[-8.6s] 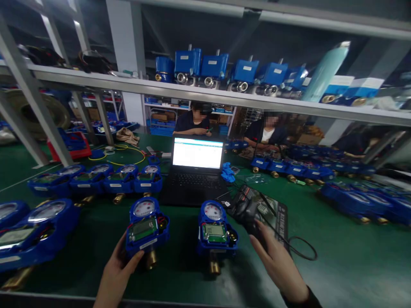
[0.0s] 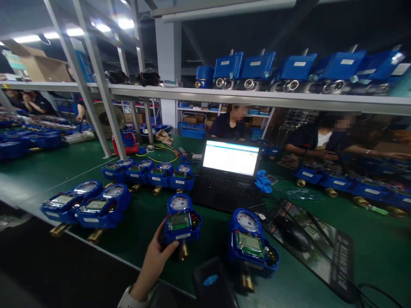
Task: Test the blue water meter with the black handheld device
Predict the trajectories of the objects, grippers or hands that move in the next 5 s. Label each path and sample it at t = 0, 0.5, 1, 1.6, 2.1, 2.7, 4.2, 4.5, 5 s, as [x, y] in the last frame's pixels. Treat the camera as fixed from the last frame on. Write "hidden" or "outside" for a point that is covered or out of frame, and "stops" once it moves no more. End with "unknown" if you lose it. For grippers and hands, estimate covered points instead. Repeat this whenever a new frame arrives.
black handheld scanner: hidden hidden [305, 257] [282, 255] stops
black computer mouse: [293, 234] [293, 234] [294, 231] [294, 228] [289, 227] stops

